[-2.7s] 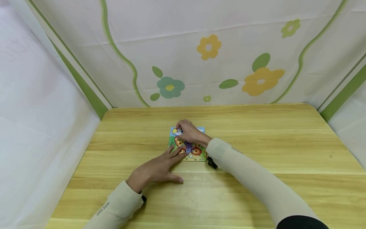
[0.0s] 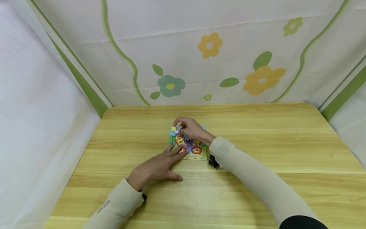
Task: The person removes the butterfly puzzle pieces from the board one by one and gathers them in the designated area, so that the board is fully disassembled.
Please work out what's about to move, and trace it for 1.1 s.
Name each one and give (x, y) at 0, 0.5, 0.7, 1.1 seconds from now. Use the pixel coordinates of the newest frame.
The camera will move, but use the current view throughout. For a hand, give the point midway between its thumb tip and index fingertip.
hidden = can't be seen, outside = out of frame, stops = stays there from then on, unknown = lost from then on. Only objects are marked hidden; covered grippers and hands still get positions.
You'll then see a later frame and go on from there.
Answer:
puzzle piece with sun: (176, 130) (177, 129) (179, 127) (195, 120)
right hand: (175, 130) (177, 128) (178, 126) (194, 118)

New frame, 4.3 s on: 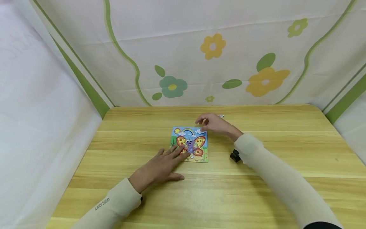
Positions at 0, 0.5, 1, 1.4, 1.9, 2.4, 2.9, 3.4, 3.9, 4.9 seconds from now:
right hand: (198, 127) (188, 133) (186, 136) (185, 136) (185, 136) (184, 136) (185, 136) (186, 136) (186, 136) (188, 134)

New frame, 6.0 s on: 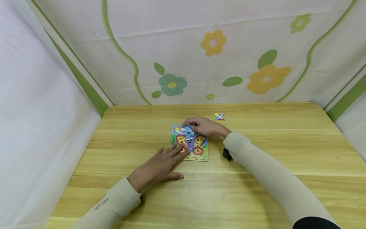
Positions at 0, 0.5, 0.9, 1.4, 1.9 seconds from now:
puzzle piece with rainbow: (188, 129) (188, 129) (193, 126) (210, 117) (227, 115)
right hand: (187, 129) (188, 126) (193, 124) (212, 114) (230, 111)

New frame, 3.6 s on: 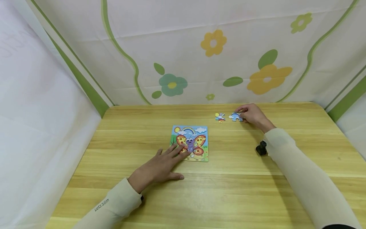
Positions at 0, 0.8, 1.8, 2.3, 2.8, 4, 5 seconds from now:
right hand: (239, 114) (239, 117) (238, 116) (238, 116) (217, 121) (198, 135) (198, 137)

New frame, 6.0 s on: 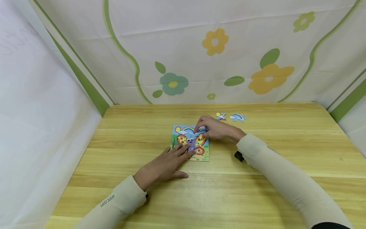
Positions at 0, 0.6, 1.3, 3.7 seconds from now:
puzzle piece with cloud and wing tip: (202, 130) (209, 126) (229, 120) (256, 118)
right hand: (199, 135) (206, 128) (229, 120) (257, 117)

